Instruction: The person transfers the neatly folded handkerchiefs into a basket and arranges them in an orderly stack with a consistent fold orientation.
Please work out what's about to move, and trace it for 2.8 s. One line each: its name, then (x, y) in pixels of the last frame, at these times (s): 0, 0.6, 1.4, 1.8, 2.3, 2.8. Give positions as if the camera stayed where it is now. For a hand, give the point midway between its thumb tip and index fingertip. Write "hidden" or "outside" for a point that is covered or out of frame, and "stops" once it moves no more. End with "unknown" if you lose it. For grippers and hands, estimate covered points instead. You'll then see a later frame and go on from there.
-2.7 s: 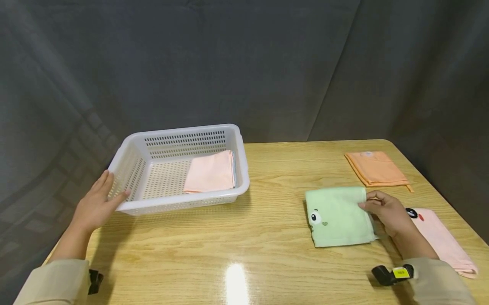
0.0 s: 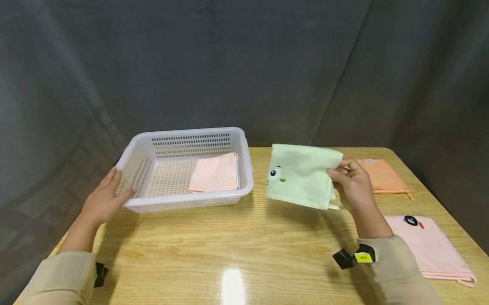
green folded handkerchief with cartoon eye: (303, 176) (284, 164) (264, 159) (252, 156) (235, 154) (222, 155)
right hand: (335, 168) (316, 156) (295, 152) (281, 148) (263, 145) (250, 146)

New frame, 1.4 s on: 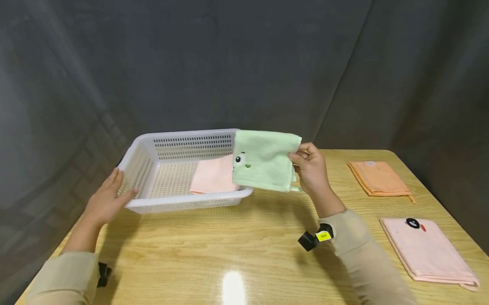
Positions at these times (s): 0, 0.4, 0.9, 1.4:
green folded handkerchief with cartoon eye: (265, 160) (253, 157) (236, 156) (223, 156)
right hand: (296, 153) (281, 150) (264, 147) (251, 147)

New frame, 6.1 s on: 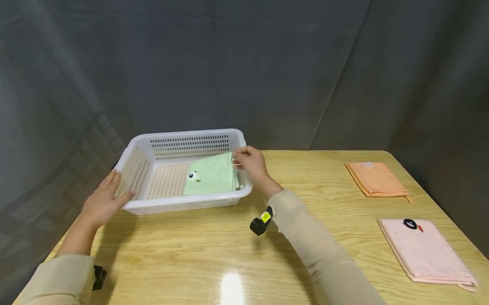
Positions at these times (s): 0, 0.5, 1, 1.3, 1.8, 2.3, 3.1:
right hand: (236, 154) (262, 161) (284, 177) (300, 179) (321, 191) (347, 200) (371, 208)

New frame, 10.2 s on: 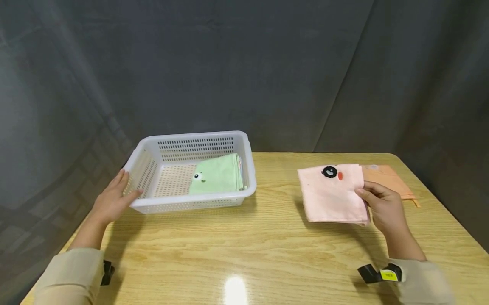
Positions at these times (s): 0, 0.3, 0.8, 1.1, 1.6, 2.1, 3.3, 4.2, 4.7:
pink folded handkerchief with black cartoon patch: (333, 194) (325, 191) (311, 183) (305, 181) (296, 177) (289, 170) (258, 159) (234, 159) (219, 162)
right hand: (364, 188) (357, 185) (340, 177) (334, 175) (324, 169) (316, 161) (283, 150) (253, 149) (236, 150)

